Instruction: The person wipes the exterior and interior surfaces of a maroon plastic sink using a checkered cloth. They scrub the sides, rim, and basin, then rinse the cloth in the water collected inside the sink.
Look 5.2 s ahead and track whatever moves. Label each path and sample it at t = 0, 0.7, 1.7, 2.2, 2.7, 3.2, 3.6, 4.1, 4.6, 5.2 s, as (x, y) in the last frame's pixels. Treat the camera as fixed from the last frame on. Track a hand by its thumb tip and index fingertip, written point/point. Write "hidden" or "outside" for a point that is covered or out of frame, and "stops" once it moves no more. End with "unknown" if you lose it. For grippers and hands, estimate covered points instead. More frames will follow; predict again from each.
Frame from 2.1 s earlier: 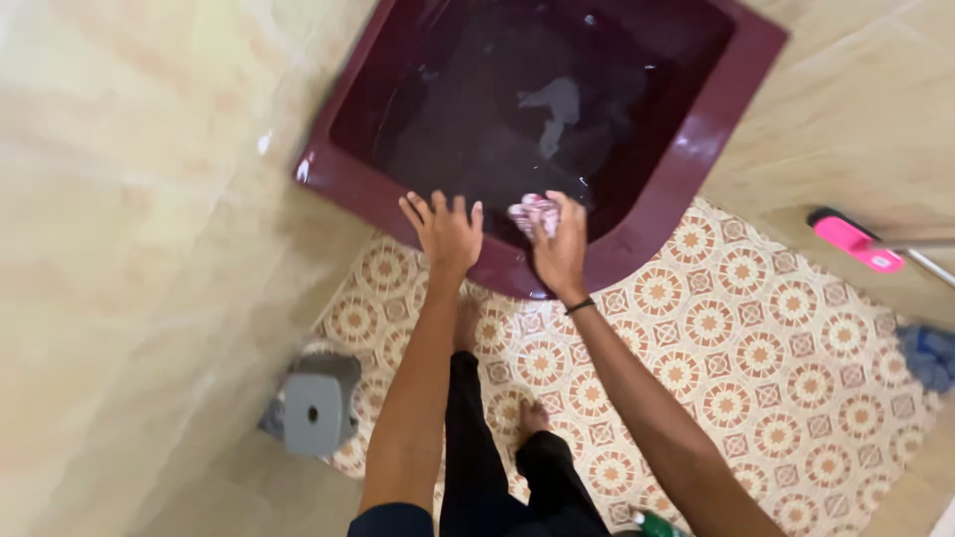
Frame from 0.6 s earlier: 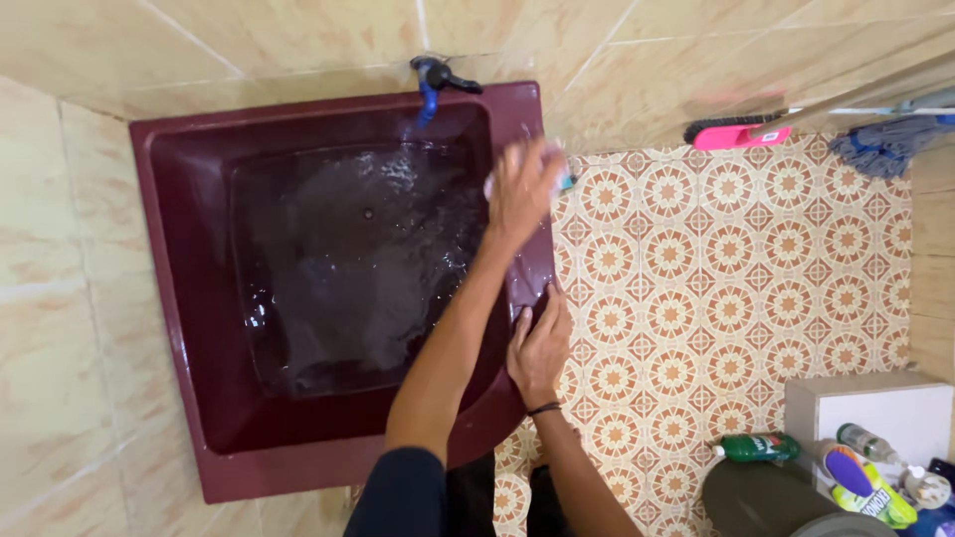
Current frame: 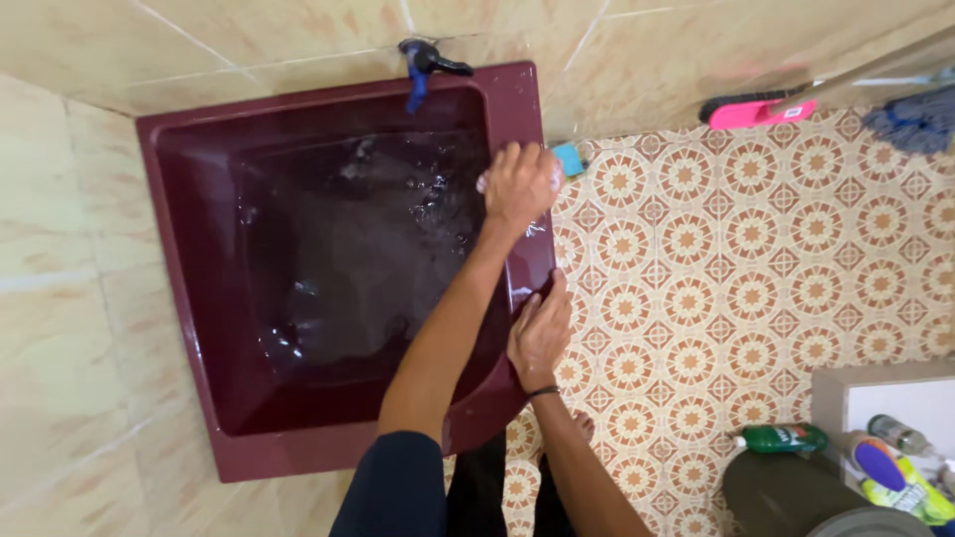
pink and white checkered cloth: (519, 178) (478, 341) (391, 306) (392, 117) (364, 258) (309, 135) (340, 130) (179, 145) (201, 144) (167, 144)
left hand: (553, 167)/(544, 166) (509, 331)/(501, 330) (391, 286)/(373, 288) (359, 113)/(372, 102) (339, 250)/(341, 251) (296, 137)/(283, 137) (336, 123)/(307, 129) (199, 140)/(166, 153) (192, 138)/(175, 154) (145, 154)/(155, 162)
right hand: (538, 295)/(560, 272) (588, 346)/(591, 327) (464, 234)/(513, 168) (460, 228)/(500, 161) (460, 228)/(496, 161) (465, 227)/(504, 164) (464, 227)/(502, 164) (467, 220)/(506, 157) (451, 202)/(460, 157) (249, 132)/(183, 109)

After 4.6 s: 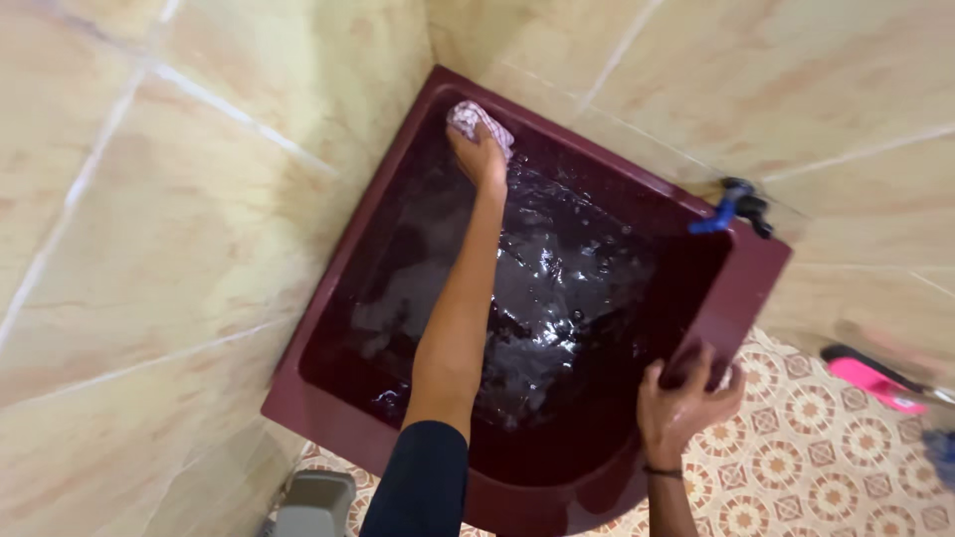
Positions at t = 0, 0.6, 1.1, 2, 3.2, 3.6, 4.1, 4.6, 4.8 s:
pink and white checkered cloth: (479, 127) (464, 111) (474, 139) (412, 196) (468, 191) (517, 299) (477, 357) (623, 377) (645, 420)
left hand: (481, 119)/(453, 117) (446, 105)/(439, 112) (455, 124)/(451, 129) (404, 188)/(405, 192) (464, 175)/(454, 168) (511, 286)/(513, 288) (494, 334)/(495, 326) (607, 362)/(626, 359) (627, 371)/(633, 390)
right hand: (651, 353)/(711, 336) (556, 168)/(539, 117) (557, 165)/(540, 108) (556, 162)/(550, 100) (566, 205)/(564, 147) (572, 248)/(588, 194) (512, 344)/(507, 349) (647, 402)/(660, 382) (679, 438)/(677, 422)

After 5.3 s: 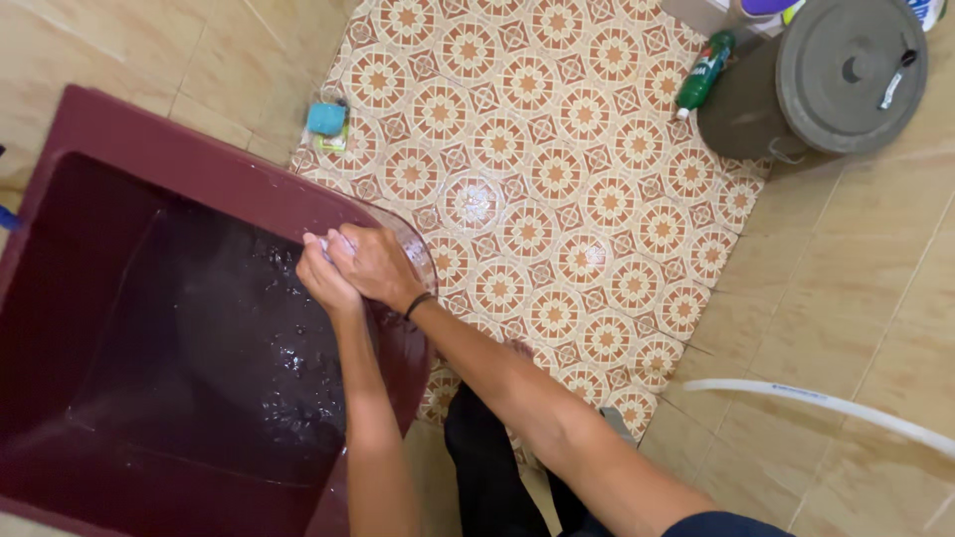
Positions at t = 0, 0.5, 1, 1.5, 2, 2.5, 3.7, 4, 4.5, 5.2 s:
pink and white checkered cloth: (334, 245) (370, 248) (412, 282) (315, 248) (187, 134) (199, 146) (397, 270) (392, 277) (290, 171) (144, 38)
left hand: (308, 237)/(336, 243) (342, 242)/(330, 243) (346, 287)/(338, 278) (413, 295)/(387, 298) (431, 285)/(408, 291) (411, 271)/(409, 295) (409, 287)/(415, 295) (420, 289)/(417, 296) (398, 281)/(402, 291) (392, 277)/(386, 288)
right hand: (329, 235)/(347, 250) (358, 248)/(370, 248) (386, 281)/(391, 255) (318, 263)/(285, 222) (190, 156)/(160, 114) (176, 171)/(194, 146) (374, 279)/(390, 283) (375, 289)/(374, 268) (308, 191)/(261, 173) (142, 61)/(123, 31)

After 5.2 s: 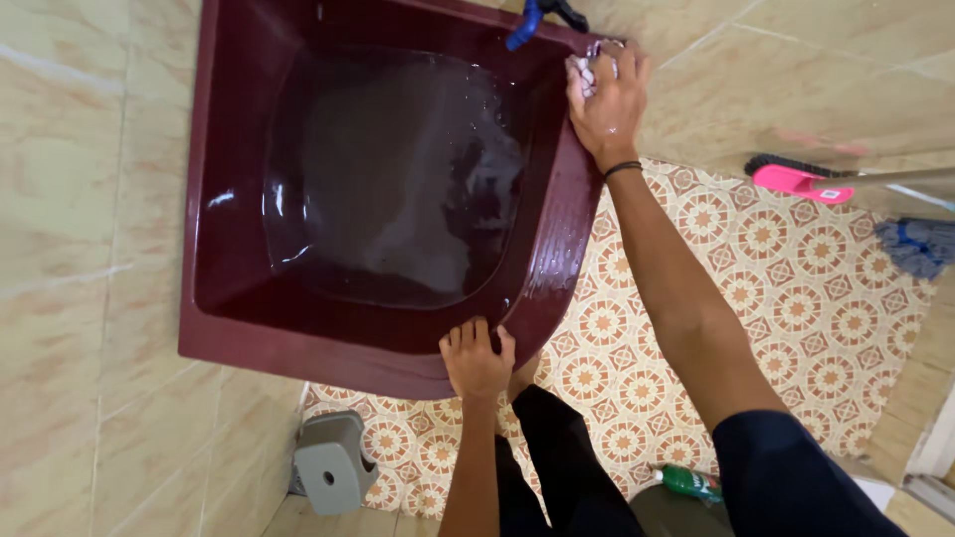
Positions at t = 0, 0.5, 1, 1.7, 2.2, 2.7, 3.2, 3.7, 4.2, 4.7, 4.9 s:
pink and white checkered cloth: (591, 69) (549, 129) hidden hidden (618, 190) (630, 33) (621, 86) (564, 220) (507, 385) (596, 397) (641, 349)
left hand: (498, 326)/(482, 322) (494, 327)/(480, 330) (500, 318)/(490, 325) (498, 315)/(497, 320) (504, 312)/(495, 318) (505, 311)/(494, 317) (502, 316)/(492, 325) (503, 321)/(497, 327) (462, 352)/(457, 352) stops
right hand: (571, 72)/(590, 55) (539, 115)/(553, 129) (546, 165)/(559, 182) (518, 316)/(533, 329) (604, 176)/(606, 191) (623, 33)/(634, 15) (611, 87)/(624, 75) (556, 222)/(566, 213) (501, 381)/(508, 387) (590, 388)/(587, 369) (631, 322)/(625, 327)

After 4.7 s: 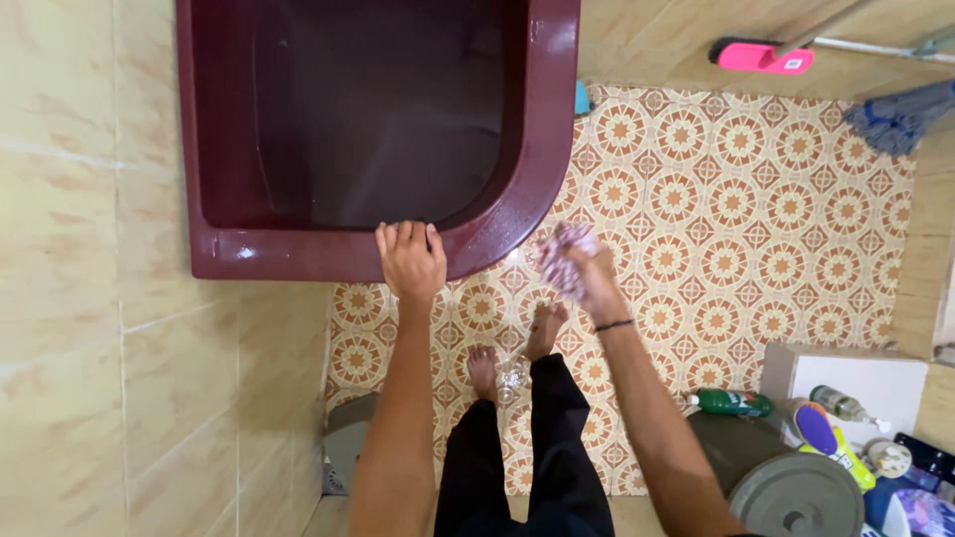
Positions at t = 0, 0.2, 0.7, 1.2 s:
pink and white checkered cloth: (566, 258) (601, 188) (504, 137) (523, 138)
right hand: (560, 249)/(555, 234) (590, 162)/(585, 169) (513, 89)/(508, 124) (504, 134)/(512, 113)

